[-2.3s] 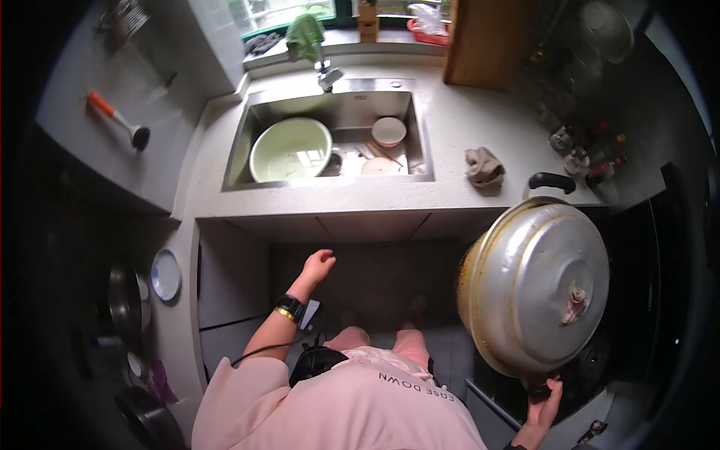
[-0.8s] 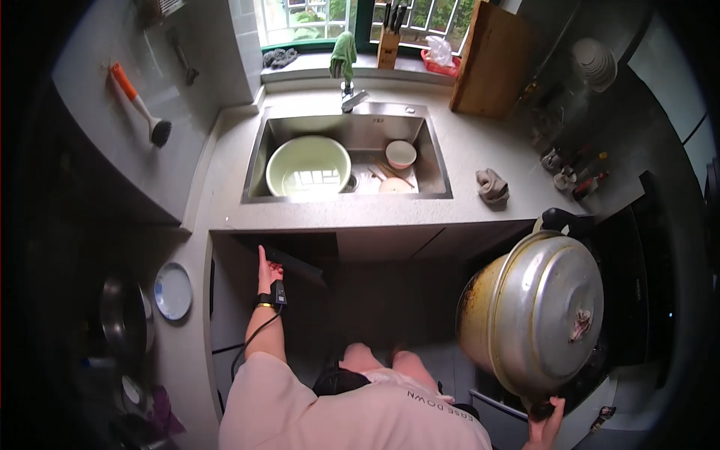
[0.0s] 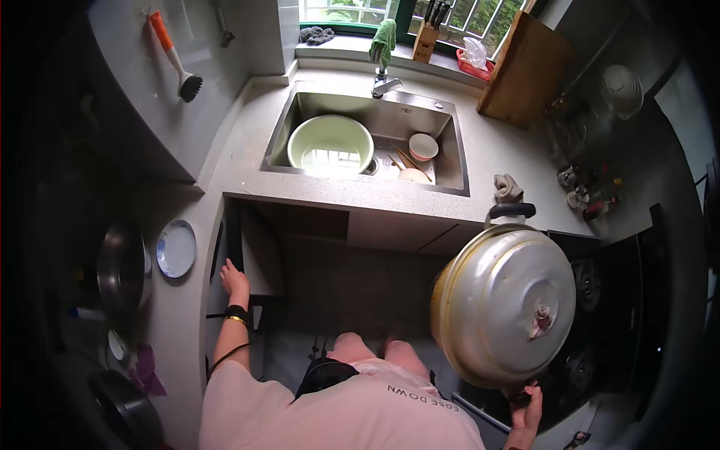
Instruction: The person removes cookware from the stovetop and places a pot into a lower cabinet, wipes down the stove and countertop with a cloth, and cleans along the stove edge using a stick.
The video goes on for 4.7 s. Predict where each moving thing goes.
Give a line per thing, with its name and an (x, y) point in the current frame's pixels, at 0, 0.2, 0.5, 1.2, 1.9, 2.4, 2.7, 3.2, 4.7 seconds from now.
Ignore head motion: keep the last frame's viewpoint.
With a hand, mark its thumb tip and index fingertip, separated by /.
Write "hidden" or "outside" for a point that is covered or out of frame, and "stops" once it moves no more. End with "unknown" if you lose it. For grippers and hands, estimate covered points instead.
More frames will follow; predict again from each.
large metal pot with lid: (505, 305) (493, 304) (457, 305) (347, 288) (305, 240) (308, 215) (309, 205) (308, 198) hidden
gray cabinet door with black edge: (248, 253) (249, 256) (253, 253) (241, 255) (241, 255) (241, 255) (241, 255) (241, 255) (317, 226)
left hand: (239, 275)/(226, 258) (235, 281)/(225, 263) (271, 296)/(257, 280) (297, 346)/(292, 341) (275, 391)/(270, 388) (287, 379)/(286, 379) (284, 377)/(283, 377) (281, 375)/(281, 378) (351, 235)/(343, 236)
right hand: (529, 389)/(532, 379) (527, 379)/(527, 363) (513, 355)/(504, 338) (390, 318)/(387, 319) (325, 272)/(327, 269) (324, 237)/(326, 234) (326, 227)/(327, 225) (329, 214)/(327, 214) (437, 379)/(459, 377)

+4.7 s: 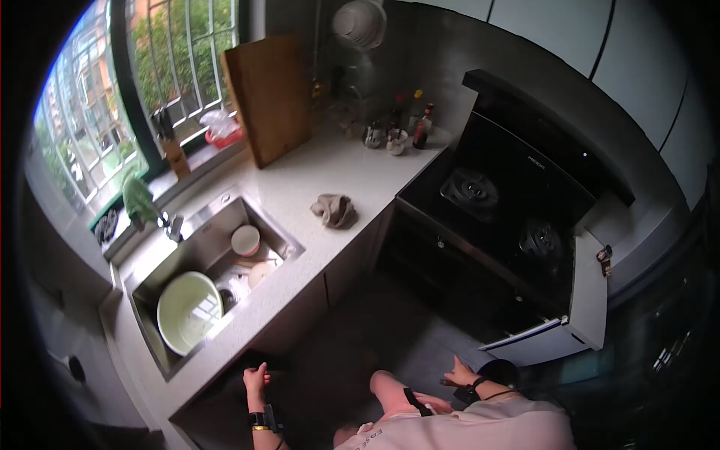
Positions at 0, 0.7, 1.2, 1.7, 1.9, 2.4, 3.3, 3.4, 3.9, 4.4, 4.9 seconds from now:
gray-beige cleaning cloth: (334, 210) (334, 210) (318, 220) (418, 199) (444, 200) (452, 209) (435, 183) (428, 175) (457, 210) (544, 275) (506, 238)
left hand: (263, 364)/(260, 369) (297, 327)/(290, 320) (266, 318)/(260, 305) (307, 276)/(304, 261) (346, 258)/(343, 244) (420, 217)/(415, 206) (422, 212)/(420, 196) stops
right hand: (444, 375)/(457, 355) (376, 239)/(380, 219) (315, 243)/(309, 231) (426, 204)/(428, 192) (449, 205)/(449, 194) (454, 219)/(455, 204) (440, 189)/(440, 177) (432, 182)/(434, 170) (458, 216)/(455, 205) (543, 276)/(549, 270) (505, 239)/(511, 231)

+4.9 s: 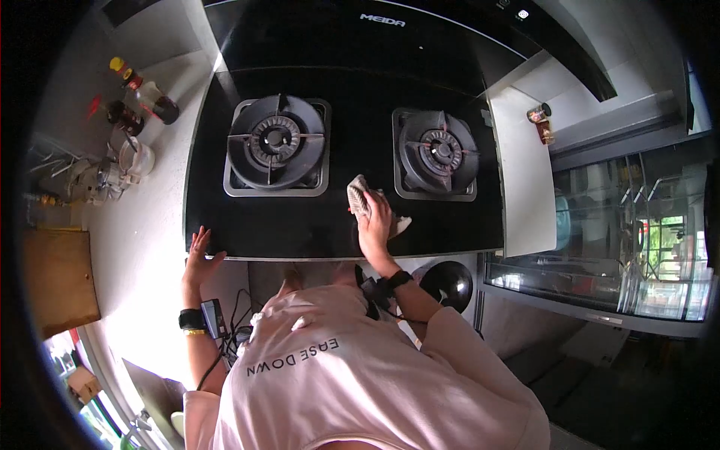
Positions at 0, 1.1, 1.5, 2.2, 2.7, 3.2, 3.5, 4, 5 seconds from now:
gray-beige cleaning cloth: (367, 202) (394, 227) (287, 226) (375, 229) (376, 195) (422, 212) (419, 216) (425, 216) (425, 216)
right hand: (366, 213)/(369, 193) (391, 239)/(398, 216) (276, 247)/(267, 223) (372, 239)/(364, 236) (378, 209)/(366, 194) (431, 219)/(428, 203) (431, 221)/(433, 206) (396, 247)/(400, 224) (379, 224)/(381, 219)

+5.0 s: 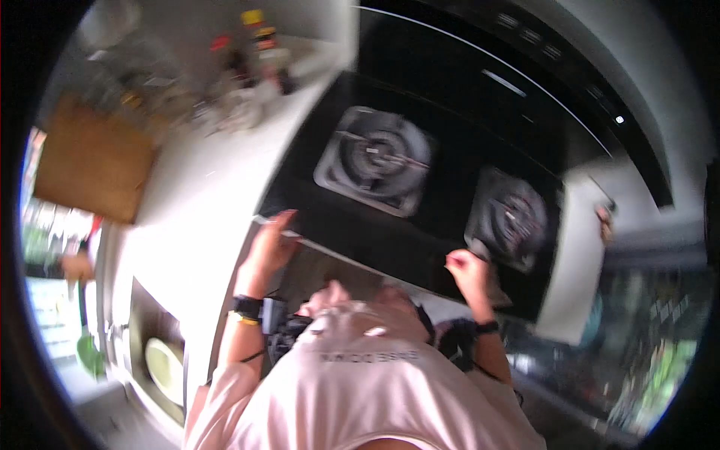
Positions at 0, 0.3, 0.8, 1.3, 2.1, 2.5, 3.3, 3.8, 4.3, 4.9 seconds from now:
gray-beige cleaning cloth: (487, 271) (487, 271) (487, 271) (487, 271) (459, 263) (397, 252) (310, 226) (385, 259) (259, 197) (455, 255)
small red food scrap: (452, 260) (399, 246) hidden hidden hidden hidden hidden hidden hidden hidden
left hand: (299, 239)/(295, 211) (285, 298)/(271, 268) (206, 353)/(194, 338) (198, 354)/(187, 336) (235, 339)/(230, 316) (254, 327)/(250, 300) (239, 329)/(233, 304) (227, 336)/(216, 313) (220, 361)/(205, 342) (221, 333)/(211, 310)
right hand: (449, 260)/(452, 257) (394, 249)/(395, 246) (132, 317)/(129, 313) (145, 330)/(125, 308) (428, 259)/(445, 256) (391, 277)/(395, 272) (309, 241)/(307, 236) (384, 282)/(368, 268) (263, 213)/(251, 202) (452, 268)/(457, 255)

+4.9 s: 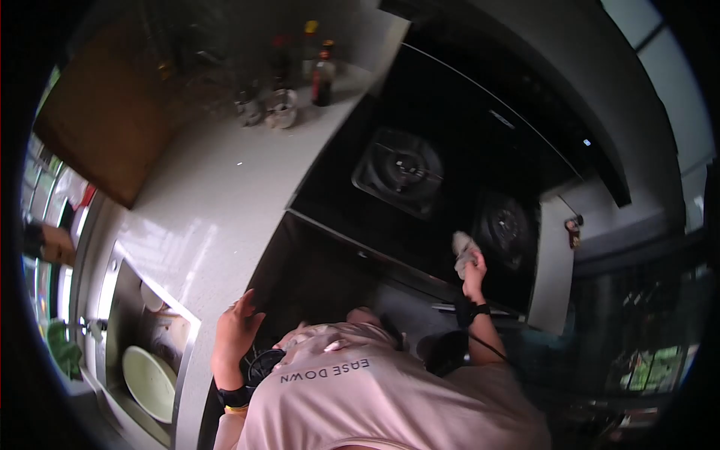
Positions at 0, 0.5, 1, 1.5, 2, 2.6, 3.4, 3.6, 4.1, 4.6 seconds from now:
gray-beige cleaning cloth: (464, 252) (417, 231) (359, 183) (106, 328) (208, 226) (523, 209) (487, 174) (483, 178) (489, 174) (503, 185)
left hand: (262, 318)/(251, 291) (274, 316)/(267, 289) (280, 316)/(268, 290) (228, 341)/(219, 326) (251, 309)/(248, 286) (424, 246)/(415, 185) (420, 188)/(416, 173) (424, 187)/(423, 167) (425, 188)/(421, 165) (454, 201)/(450, 178)
right hand: (465, 260)/(468, 250) (420, 246)/(420, 234) (362, 191)/(350, 183) (124, 321)/(90, 295) (216, 218)/(211, 192) (471, 222)/(464, 190) (455, 189)/(450, 170) (449, 190)/(445, 176) (449, 194)/(449, 166) (455, 194)/(451, 178)

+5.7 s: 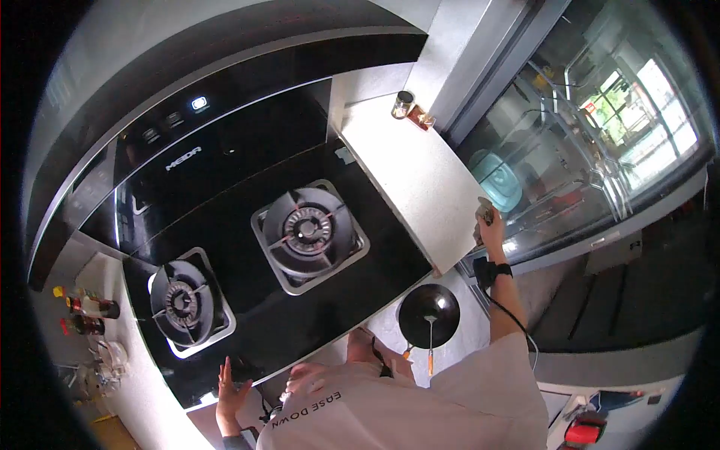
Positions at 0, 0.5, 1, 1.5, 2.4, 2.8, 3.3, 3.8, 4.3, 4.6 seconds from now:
gray-beige cleaning cloth: (484, 215) (433, 205) (415, 206) (401, 155) (387, 185) (381, 163) (403, 185) (424, 209) (417, 145) (420, 139)
left hand: (253, 386)/(226, 359) (271, 375)/(231, 351) (268, 377)/(232, 351) (268, 377)/(232, 352) (268, 377)/(232, 351) (256, 372)/(231, 353) unknown
right hand: (478, 217)/(488, 206) (432, 214)/(438, 205) (419, 218)/(419, 203) (403, 169)/(403, 159) (395, 188)/(389, 183) (376, 168)/(374, 166) unknown

